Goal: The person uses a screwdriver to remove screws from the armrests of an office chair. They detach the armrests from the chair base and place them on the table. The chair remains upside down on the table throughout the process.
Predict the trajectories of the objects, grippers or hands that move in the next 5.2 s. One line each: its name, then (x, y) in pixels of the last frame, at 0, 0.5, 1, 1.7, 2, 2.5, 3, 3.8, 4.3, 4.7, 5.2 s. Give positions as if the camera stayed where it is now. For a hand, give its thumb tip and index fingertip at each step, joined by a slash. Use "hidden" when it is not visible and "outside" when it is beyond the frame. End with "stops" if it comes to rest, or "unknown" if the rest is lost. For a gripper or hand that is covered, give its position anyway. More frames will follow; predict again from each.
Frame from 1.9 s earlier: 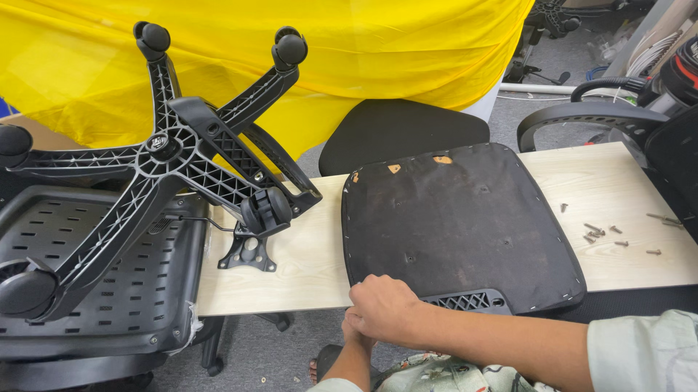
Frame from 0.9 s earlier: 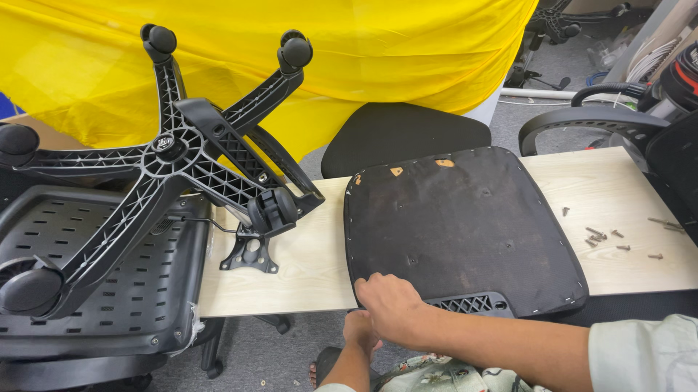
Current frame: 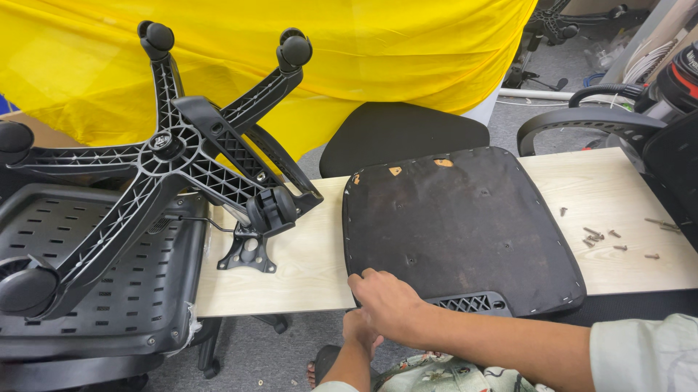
red and black screwdriver: hidden hidden hidden hidden (413, 266) (496, 236) (585, 212) (658, 248) (656, 257) (652, 254) (641, 251)
left hand: (374, 304)/(376, 309) (370, 295)/(379, 307) (363, 307)/(378, 303) (378, 288)/(373, 306) (404, 290)/(392, 291) (452, 258)/(450, 250) (518, 222)/(512, 212) (581, 228)/(579, 197) (610, 212)/(603, 181) (623, 212)/(628, 176) (515, 301)/(518, 255)
right hand: (365, 309)/(363, 291) (363, 312)/(364, 295) (365, 316)/(363, 295) (374, 296)/(381, 279) (411, 276)/(421, 262) (497, 238)/(505, 236) (587, 218)/(590, 213) (666, 255)/(666, 257) (679, 265)/(660, 272) (682, 261)/(659, 270) (674, 258)/(656, 276)

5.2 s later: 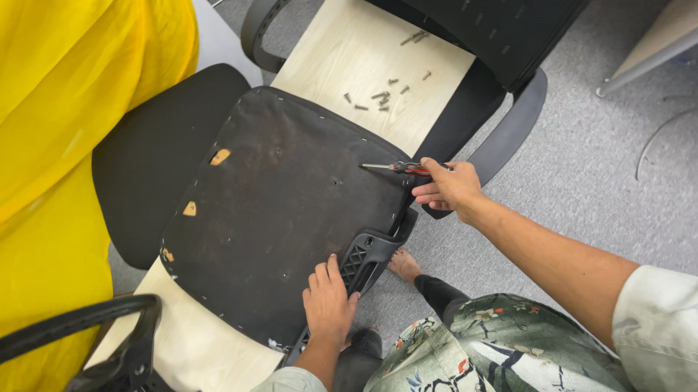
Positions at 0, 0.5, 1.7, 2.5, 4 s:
black plastic armrest: (347, 281) (356, 297) outside outside outside
red and black screwdriver: (405, 168) (391, 173) (220, 347) outside outside
left hand: (359, 297)/(330, 255) (354, 319)/(340, 297) outside outside outside
right hand: (426, 159)/(430, 177) (413, 164)/(415, 180) (227, 377)/(247, 379) outside outside

